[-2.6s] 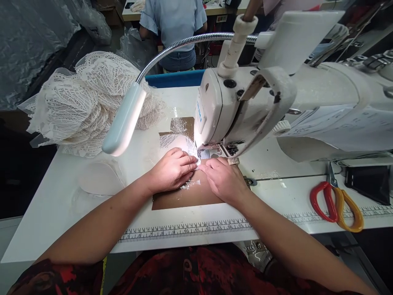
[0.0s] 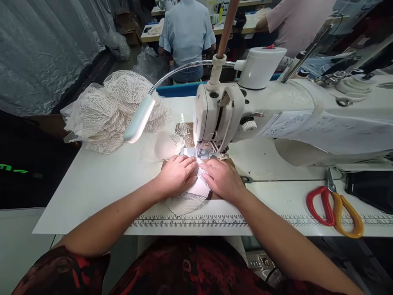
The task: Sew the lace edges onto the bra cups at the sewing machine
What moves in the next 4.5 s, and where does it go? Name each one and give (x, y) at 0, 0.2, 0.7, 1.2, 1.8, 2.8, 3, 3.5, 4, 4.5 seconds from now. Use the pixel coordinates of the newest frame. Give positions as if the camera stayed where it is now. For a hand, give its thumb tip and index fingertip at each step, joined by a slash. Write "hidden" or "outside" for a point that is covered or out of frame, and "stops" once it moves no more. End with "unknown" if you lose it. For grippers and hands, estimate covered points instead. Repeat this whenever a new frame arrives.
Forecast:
lace-covered pale pink bra cup: (189, 187) (189, 185) (183, 180) (181, 177) (180, 174) (181, 172) (181, 170) (182, 166) (183, 162) (182, 158)
left hand: (197, 175)/(198, 165) (195, 175)/(197, 161) (192, 169)/(197, 159) (195, 180)/(198, 169) (190, 174)/(195, 165) (192, 172)/(200, 164) (193, 171)/(200, 163) (193, 167)/(200, 163) (193, 165)/(199, 157) (191, 169)/(198, 163)
right hand: (204, 173)/(199, 167) (203, 171)/(200, 166) (204, 169)/(200, 163) (211, 165)/(203, 161) (208, 169)/(199, 166) stops

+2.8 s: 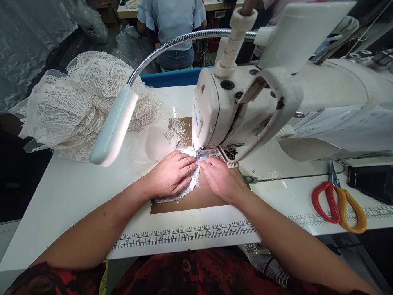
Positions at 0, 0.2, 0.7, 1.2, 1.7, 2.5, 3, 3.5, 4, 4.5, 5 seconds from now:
lace-covered pale pink bra cup: (178, 175) (178, 174) (179, 169) (179, 164) (178, 160) stops
left hand: (191, 178)/(200, 167) (192, 176)/(199, 166) (192, 172)/(200, 166) (192, 169)/(198, 158) (190, 174)/(197, 165) (194, 176)/(200, 163) (193, 175)/(198, 163) (191, 178)/(198, 166) (191, 177)/(197, 165) (191, 179)/(197, 167) (190, 182)/(197, 174)
right hand: (208, 170)/(197, 162) (208, 169)/(198, 162) (209, 169)/(198, 166) (208, 170)/(197, 165) (209, 171)/(197, 168) (207, 175)/(197, 171) (209, 170)/(199, 166) (210, 173)/(199, 169) (209, 174)/(200, 173) (210, 174)/(201, 174) (210, 183)/(200, 182)

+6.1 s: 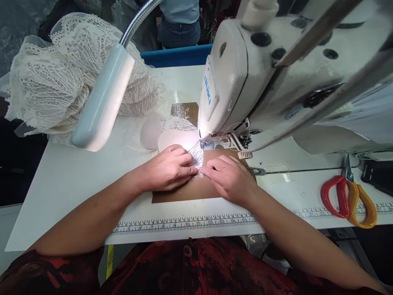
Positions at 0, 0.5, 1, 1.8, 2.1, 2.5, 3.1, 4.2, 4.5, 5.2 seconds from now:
lace-covered pale pink bra cup: (181, 145) (180, 144) (179, 141) (173, 139) (177, 159) (176, 158) (174, 152) (169, 142) (167, 139) (180, 180)
left hand: (193, 176)/(200, 171) (196, 163)/(202, 154) (193, 161)/(202, 154) (193, 161)/(193, 145) (196, 170)/(194, 159) (198, 169)/(202, 157) (199, 165)/(202, 156) (189, 153)/(197, 143) (189, 152)/(193, 140) (190, 204)/(199, 208)
right hand: (214, 174)/(201, 172) (214, 173)/(203, 173) (216, 163)/(203, 156) (216, 162)/(205, 156) (217, 164)/(210, 158) (209, 177)/(206, 174) (212, 171)/(205, 166) (213, 162)/(202, 153) (212, 162)/(202, 152) (212, 163)/(205, 160)

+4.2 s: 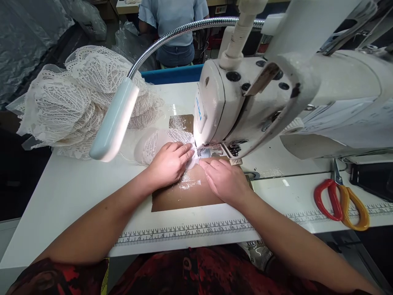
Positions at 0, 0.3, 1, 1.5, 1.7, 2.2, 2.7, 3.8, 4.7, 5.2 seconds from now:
lace-covered pale pink bra cup: (168, 151) (166, 149) (179, 187) (180, 189) (180, 188) (177, 197) (181, 200) (186, 205) (186, 211) (185, 209)
small dark thread snips: (252, 175) (252, 175) (252, 175) (252, 175) (245, 176) (232, 177) (240, 184) (201, 181) (214, 185) (214, 184)
left hand: (187, 161)/(194, 152) (187, 160)/(190, 149) (189, 210)/(198, 215) (186, 181)/(190, 163) (186, 172)/(187, 161) (185, 174)/(182, 176) (187, 177)/(185, 179) (191, 179)/(190, 186) (195, 187)/(197, 184) (195, 177)/(183, 188)
right hand: (210, 169)/(199, 161) (209, 170)/(199, 160) (209, 170)/(202, 167) (208, 172)/(202, 171) (220, 170)/(210, 165) (250, 181)/(235, 171) (239, 186)/(229, 169) (203, 185)/(203, 169) (201, 188)/(201, 187) (204, 187)/(209, 194)

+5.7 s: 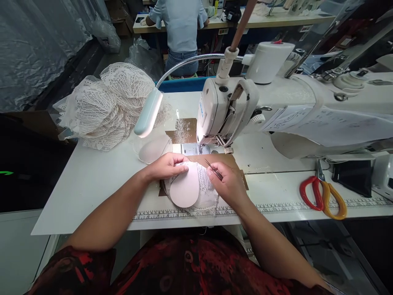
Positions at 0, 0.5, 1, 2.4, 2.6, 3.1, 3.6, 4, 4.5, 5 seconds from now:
lace-covered pale pink bra cup: (190, 185) (191, 180) (188, 174) (187, 170) (187, 168) (184, 160) (183, 158) (183, 156) (183, 152) (184, 149)
small dark thread snips: (214, 170) (228, 168) (242, 166) stops
left hand: (191, 169)/(188, 170) (195, 165)/(194, 164) (187, 147)/(188, 148) (195, 163)/(199, 155) (193, 162)/(200, 154) (190, 157)/(197, 153) (194, 160)/(200, 154) (193, 161)/(199, 155) (195, 163)/(200, 156) (196, 166)/(202, 159)
right hand: (209, 170)/(210, 172) (214, 169)/(206, 167) (212, 168)/(206, 170) (212, 165)/(204, 162) (212, 165)/(205, 161) (212, 166)/(203, 160) (210, 165)/(201, 159) (210, 166)/(201, 163) (212, 163)/(203, 156) (211, 167)/(204, 166)

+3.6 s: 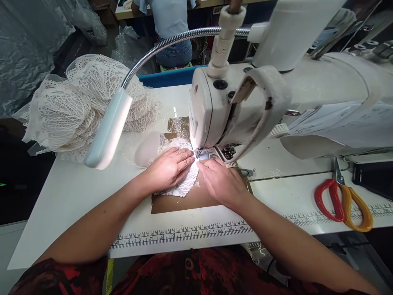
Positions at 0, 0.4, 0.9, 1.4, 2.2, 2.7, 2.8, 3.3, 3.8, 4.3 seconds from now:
lace-covered pale pink bra cup: (176, 166) (176, 164) (176, 160) (177, 156) (172, 159) (173, 195) (173, 193) (177, 215) (178, 218) (186, 217)
small dark thread snips: (246, 172) (246, 172) (246, 172) (246, 172) (224, 172) (221, 172) (220, 177) (196, 189) (190, 188) (205, 185)
left hand: (189, 169)/(196, 160) (188, 170)/(196, 162) (190, 173)/(197, 163) (192, 176)/(198, 167) (188, 174)/(187, 157) (178, 188)/(175, 163) (176, 182)/(175, 164) (185, 193)/(186, 190) (186, 195)/(183, 199) (155, 209)/(160, 196)
right hand: (208, 172)/(198, 165) (208, 174)/(198, 170) (210, 170)/(200, 162) (209, 175)/(201, 174) (233, 174)/(225, 168) (229, 178)/(217, 168) (221, 179)/(211, 167) (195, 193)/(184, 180) (187, 188)/(183, 185) (199, 194)/(201, 193)

